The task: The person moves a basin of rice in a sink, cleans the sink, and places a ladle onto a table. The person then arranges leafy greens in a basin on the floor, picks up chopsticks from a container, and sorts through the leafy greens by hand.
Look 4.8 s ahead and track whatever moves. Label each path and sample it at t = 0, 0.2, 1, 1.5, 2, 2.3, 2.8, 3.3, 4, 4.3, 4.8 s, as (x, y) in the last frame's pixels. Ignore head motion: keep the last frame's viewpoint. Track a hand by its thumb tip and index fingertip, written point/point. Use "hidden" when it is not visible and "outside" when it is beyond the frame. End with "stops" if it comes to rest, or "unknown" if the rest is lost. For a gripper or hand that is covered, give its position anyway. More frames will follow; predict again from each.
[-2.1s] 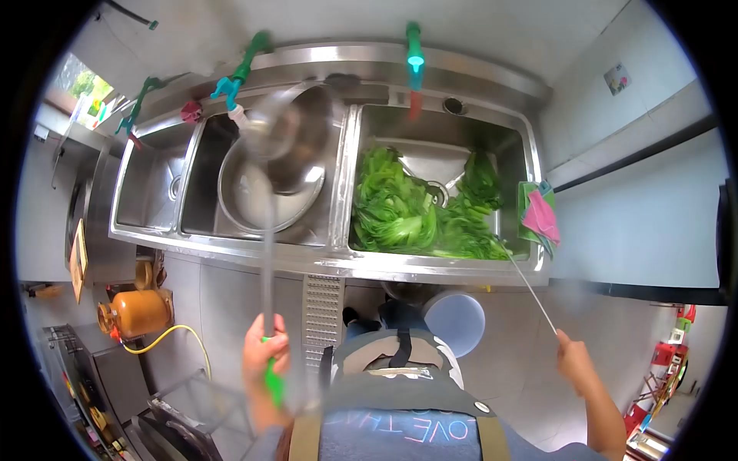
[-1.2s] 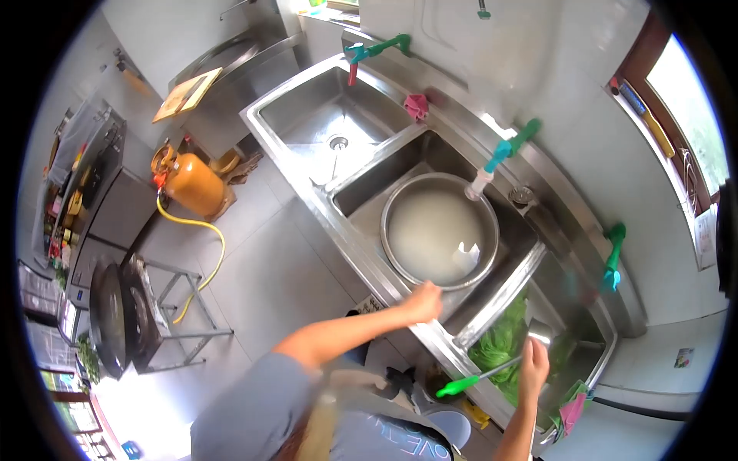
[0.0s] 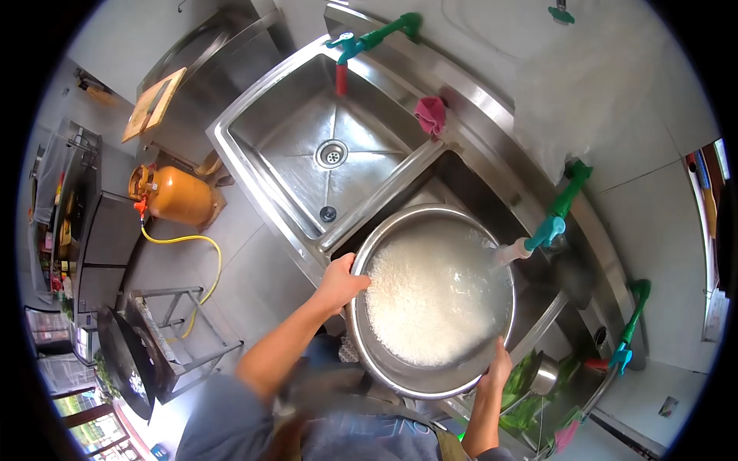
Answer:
steel basin of rice: (432, 301) (410, 312) (255, 169) (284, 111) (319, 133) stops
steel ladle with green handle: (519, 399) (519, 399) (519, 399) (519, 399) (519, 399) (519, 399) (516, 404) (517, 428) (536, 431) (534, 408) (512, 433)
round metal drain strainer: (552, 236) (552, 236) (552, 236) (552, 236) (552, 236) (552, 236) (552, 236) (552, 236) (552, 237) (555, 323) (576, 385)
left hand: (368, 281)/(364, 272) (337, 294)/(336, 284) (190, 162)/(197, 152) (227, 108)/(227, 105) (271, 124)/(267, 124) (273, 126)/(273, 116) (408, 319)/(415, 310) (540, 311)/(540, 301) (555, 244)/(554, 237) (558, 329)/(559, 325) (579, 390)/(583, 389)
right hand: (502, 339)/(493, 341) (490, 348)/(480, 348) (355, 199)/(343, 203) (358, 121)/(352, 142) (366, 148)/(371, 162) (321, 187)/(342, 180) (465, 428)/(475, 434) outside outside (512, 452)/(513, 452) outside

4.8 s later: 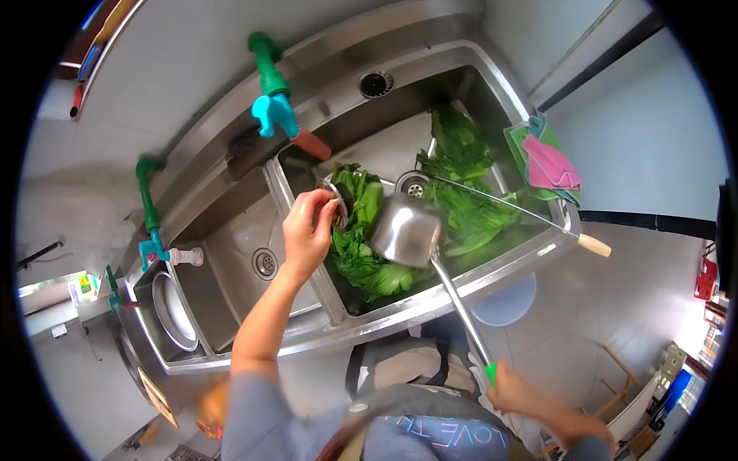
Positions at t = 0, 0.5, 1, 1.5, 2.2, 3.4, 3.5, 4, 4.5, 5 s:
steel ladle with green handle: (447, 282) (440, 299) (437, 295) (459, 287) (324, 308) (219, 326) (218, 325) (234, 325) (247, 324) (259, 321)
metal hook with wooden handle: (513, 206) (513, 206) (513, 206) (513, 206) (498, 204) (431, 177) stops
round metal drain strainer: (334, 203) (414, 182) (416, 189) (379, 151) (379, 151) hidden hidden (390, 174) (447, 197) (406, 186)
left hand: (333, 204)/(330, 198) (414, 181)/(415, 180) (417, 189)/(415, 187) (347, 235)/(350, 228) (402, 350)/(396, 354) (274, 348)/(275, 356) (273, 348)/(275, 355) (288, 352)/(290, 358) (299, 350)/(302, 357) (310, 351)/(313, 359)
right hand: (491, 390)/(501, 375) (483, 396)/(484, 393) (479, 399)/(476, 397) (488, 393)/(494, 382) (565, 236)/(570, 226) (373, 160)/(373, 160) (374, 165)/(374, 164) (396, 173)/(397, 173) (449, 196)/(451, 198) (417, 192)/(417, 190)

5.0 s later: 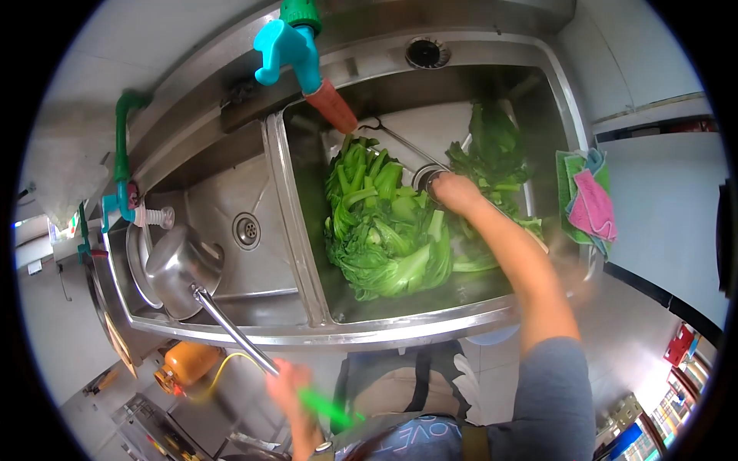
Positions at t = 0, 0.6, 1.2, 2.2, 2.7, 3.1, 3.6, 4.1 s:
steel ladle with green handle: (226, 323) (226, 333) (235, 318) (227, 314) (225, 309) (227, 311) (232, 311) (231, 301)
round metal drain strainer: (430, 181) (440, 195) (452, 219) (429, 184) stops
left hand: (284, 363)/(286, 372) (282, 366)/(283, 374) (287, 356)/(287, 367) (276, 350)/(277, 359) (277, 347)/(277, 358) (282, 350)/(283, 361) (283, 348)/(284, 359) (280, 342)/(281, 356)
right hand: (441, 192)/(441, 188) (447, 202)/(451, 205) (450, 220)/(450, 225) (437, 185)/(436, 184) (434, 187)/(436, 185) stops

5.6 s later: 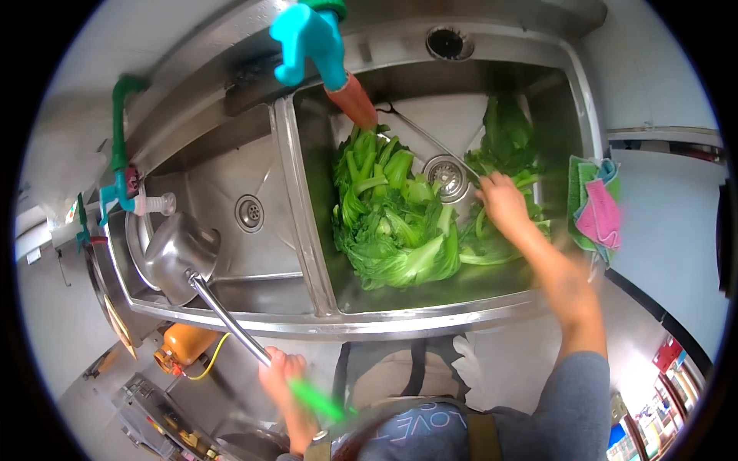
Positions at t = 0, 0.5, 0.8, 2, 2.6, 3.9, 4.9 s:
steel ladle with green handle: (225, 315) (266, 384) (266, 405) (278, 446) outside outside (319, 436)
metal hook with wooden handle: (461, 163) hidden hidden (500, 197) hidden (273, 440) hidden
teal tap with red spout: (308, 44) (312, 24) (318, 7) (305, 22) stops
left hand: (277, 353)/(278, 361) (321, 407)/(321, 411) (322, 434)/(323, 439) (302, 450)/(302, 456) outside outside (316, 438)/(321, 439)
right hand: (485, 193)/(485, 183) (200, 140)/(291, 33) (189, 78)/(271, 30) (526, 253)/(531, 243) (316, 413)/(309, 391) outside (450, 233)/(450, 229)

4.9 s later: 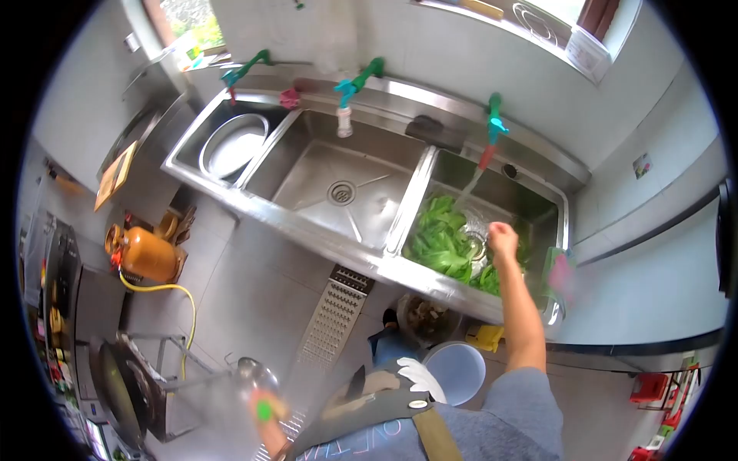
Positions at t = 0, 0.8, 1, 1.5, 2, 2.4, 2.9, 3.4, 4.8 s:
steel ladle with green handle: (258, 386) (260, 333) (265, 304) (242, 279) (222, 275) (230, 275) (230, 270) (229, 273) (227, 280)
metal hook with wooden handle: hidden hidden (249, 286) (240, 278) (220, 272) (227, 272) (228, 269) (225, 272) (224, 279)
round metal drain strainer: (510, 171) (514, 174) (502, 192) (350, 188) (359, 214) stops
black rubber drain stopper: hidden hidden hidden hidden hidden (340, 189) (321, 226) stops
left hand: (251, 388)/(258, 390) (246, 328)/(254, 316) (259, 296)/(268, 293) (241, 278)/(236, 284) (224, 280)/(220, 282) (229, 280)/(224, 284) (233, 275)/(229, 278) (231, 277)/(226, 281) (228, 283)/(225, 286)
right hand: (490, 225)/(490, 225) (519, 187)/(518, 188) (510, 208)/(510, 209) (360, 192)/(362, 193) (364, 204)/(368, 202) (330, 190)/(337, 191) (334, 96)/(348, 89) (340, 78)/(342, 78) (328, 123)/(333, 117)

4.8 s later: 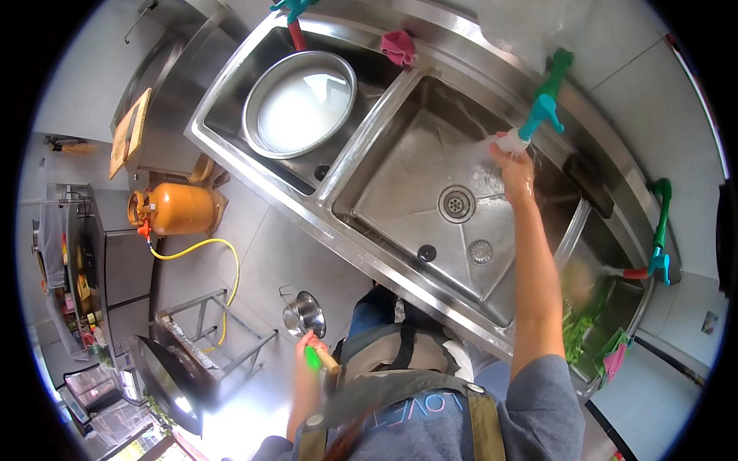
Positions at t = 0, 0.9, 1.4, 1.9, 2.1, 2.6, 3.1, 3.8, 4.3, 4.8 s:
round metal drain strainer: (480, 251) (480, 251) (480, 251) (480, 251) (480, 251) (480, 251) (480, 251) (464, 258) (470, 256) (470, 256)
black rubber drain stopper: (427, 252) (427, 252) (427, 252) (427, 252) (427, 252) (427, 252) (427, 252) (427, 252) (433, 237) (453, 202)
teal tap with white nozzle: (542, 115) (542, 115) (542, 115) (550, 126) (550, 127) (532, 130) (550, 128) stops
right hand: (493, 146)/(499, 134) (487, 217)/(494, 213) (533, 207)/(539, 203) (555, 145)/(550, 109) (548, 130)/(544, 110) (531, 105)/(538, 108) (500, 226)/(506, 225) (471, 249)/(475, 241) (433, 242)/(435, 234) (455, 208)/(461, 202)

